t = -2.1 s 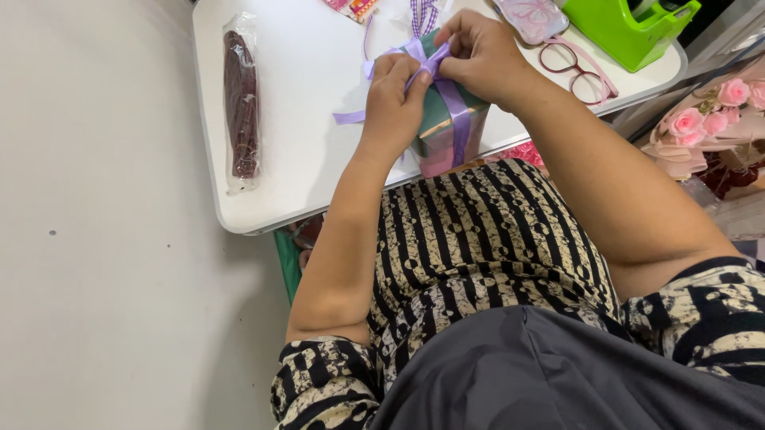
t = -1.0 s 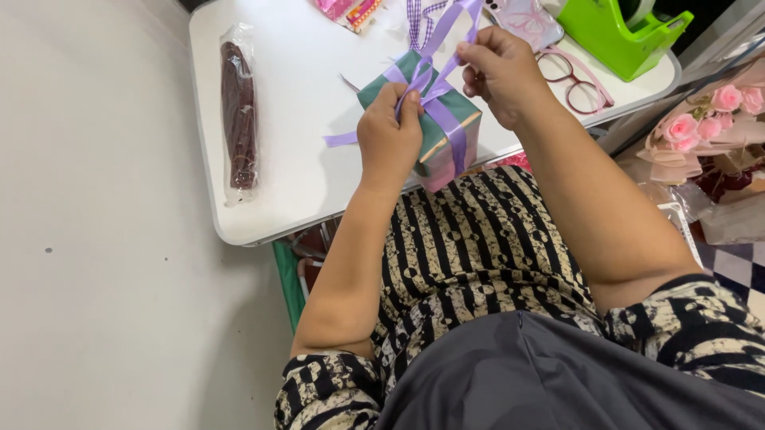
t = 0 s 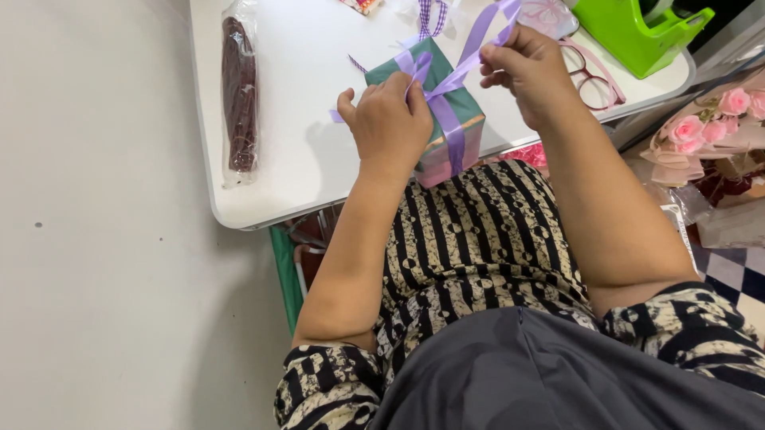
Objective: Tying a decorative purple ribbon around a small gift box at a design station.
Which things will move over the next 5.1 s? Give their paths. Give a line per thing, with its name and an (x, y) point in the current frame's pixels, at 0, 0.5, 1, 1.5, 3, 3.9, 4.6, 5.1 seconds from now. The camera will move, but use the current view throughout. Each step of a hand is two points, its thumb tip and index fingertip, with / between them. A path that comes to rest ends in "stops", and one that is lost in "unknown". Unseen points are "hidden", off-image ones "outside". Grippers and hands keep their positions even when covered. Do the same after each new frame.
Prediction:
small green and pink gift box: (433, 111) (441, 117) (444, 122) (441, 125) (450, 120) stops
purple satin ribbon: (432, 92) (446, 89) (446, 86) (441, 90) (453, 97) (451, 94) (448, 97) (450, 103)
left hand: (413, 89)/(415, 96) (435, 94)/(438, 105) (443, 89)/(442, 103) (437, 89)/(438, 102) (430, 99)/(436, 94) (451, 103)/(444, 107) (438, 110)/(436, 120) (451, 133)/(447, 137)
right hand: (485, 55)/(492, 56) (427, 43)/(445, 43) (445, 61)/(438, 37) (449, 90)/(442, 79) (458, 100)/(452, 105) (460, 99)/(453, 99) (461, 83)/(456, 72) (456, 70)/(459, 59)

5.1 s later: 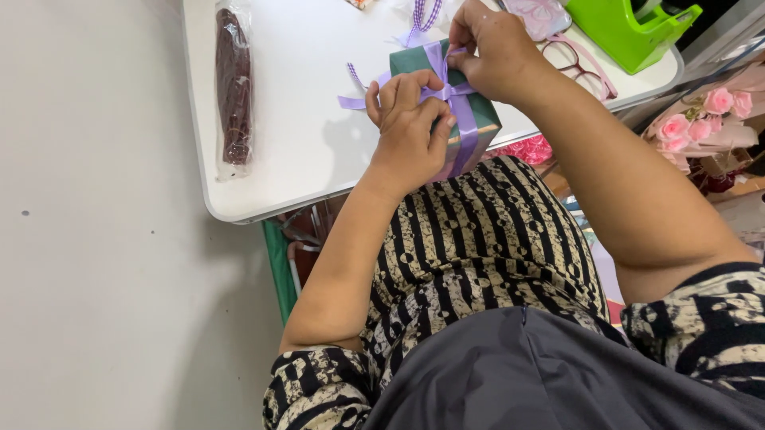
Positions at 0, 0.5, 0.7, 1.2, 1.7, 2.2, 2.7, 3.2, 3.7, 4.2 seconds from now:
small green and pink gift box: (447, 110) (438, 106) (440, 105) (443, 100) (441, 101) (442, 100) (443, 98) (446, 97) (442, 94) (445, 100)
purple satin ribbon: (447, 91) (438, 87) (438, 87) (445, 83) (442, 82) (443, 81) (453, 81) (451, 85) (440, 78) (439, 75)
left hand: (448, 120)/(444, 125) (372, 85)/(372, 63) (410, 80)/(409, 53) (429, 117)/(427, 92) (355, 85)/(351, 55) (433, 85)/(435, 57) (447, 108)/(456, 87) (495, 126)/(469, 100) (404, 98)/(404, 69) (424, 83)/(418, 69)
right hand: (452, 59)/(456, 47) (459, 96)/(478, 89) (450, 114)/(464, 104) (471, 78)/(474, 72) (470, 71)/(462, 61) (476, 83)/(462, 66) (482, 74)/(479, 56) (469, 60)/(464, 54) (490, 57)/(469, 39) (451, 45)/(455, 48)

